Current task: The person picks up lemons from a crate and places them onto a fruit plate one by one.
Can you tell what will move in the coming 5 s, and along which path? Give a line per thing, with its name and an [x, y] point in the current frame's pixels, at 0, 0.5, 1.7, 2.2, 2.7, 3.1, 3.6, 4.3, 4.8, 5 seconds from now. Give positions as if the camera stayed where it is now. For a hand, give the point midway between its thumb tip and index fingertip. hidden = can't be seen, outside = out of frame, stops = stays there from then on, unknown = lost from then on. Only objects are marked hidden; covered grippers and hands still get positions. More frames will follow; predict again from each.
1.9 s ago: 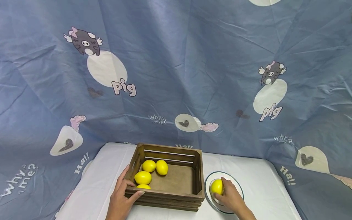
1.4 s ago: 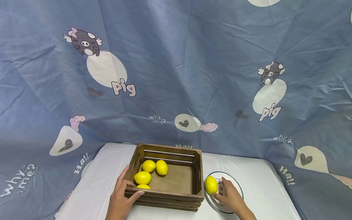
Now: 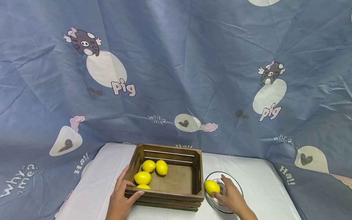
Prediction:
right hand: [213, 184] [212, 182] [209, 174] [208, 172] [209, 170] [207, 169] [201, 167] [190, 171] [182, 180] [180, 181]

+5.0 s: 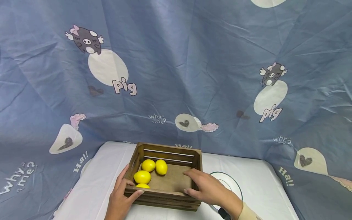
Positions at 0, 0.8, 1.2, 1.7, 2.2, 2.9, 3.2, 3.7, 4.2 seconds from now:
right hand: [180, 181] [179, 178] [178, 177] [172, 173] [166, 171] [163, 167] [161, 167] [157, 166] [154, 167]

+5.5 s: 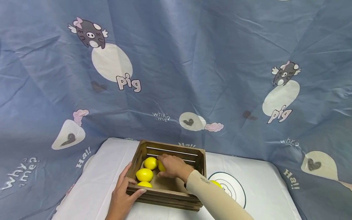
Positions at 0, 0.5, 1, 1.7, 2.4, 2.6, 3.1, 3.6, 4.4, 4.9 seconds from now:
yellow lemon: [162, 166] [162, 165] [162, 169] [162, 171] [162, 172] [161, 171] [163, 167] [165, 162] [168, 164] [173, 164]
right hand: [154, 167] [155, 165] [159, 169] [159, 175] [159, 176] [158, 176] [159, 170] [159, 164] [161, 165] [164, 165]

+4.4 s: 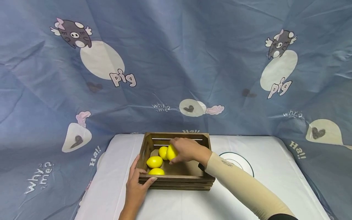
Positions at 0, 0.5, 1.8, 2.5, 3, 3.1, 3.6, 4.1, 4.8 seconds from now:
yellow lemon: [172, 152] [176, 151] [195, 148] [201, 149] [204, 150] [205, 149] [210, 151] [216, 154] [232, 159]
right hand: [167, 154] [170, 154] [188, 150] [193, 149] [197, 150] [198, 150] [202, 150] [209, 153] [224, 157]

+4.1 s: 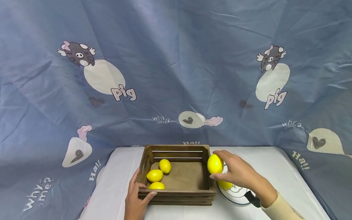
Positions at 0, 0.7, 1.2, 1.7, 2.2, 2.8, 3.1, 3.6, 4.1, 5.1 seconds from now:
yellow lemon: [215, 164] [231, 169] [239, 171] [242, 173] [243, 174] [244, 176] [243, 176] [241, 176] [239, 173] [233, 172]
right hand: [208, 164] [223, 168] [230, 169] [234, 171] [235, 173] [236, 174] [235, 175] [234, 174] [233, 172] [227, 172]

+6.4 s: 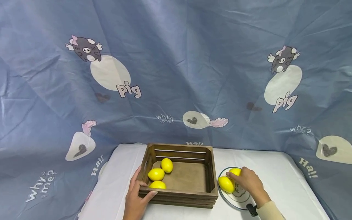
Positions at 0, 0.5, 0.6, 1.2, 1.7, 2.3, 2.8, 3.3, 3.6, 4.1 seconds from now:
right hand: [230, 176] [229, 176] [229, 176] [228, 178] [228, 178] [228, 177] [231, 176] [233, 173] [233, 172] [233, 166]

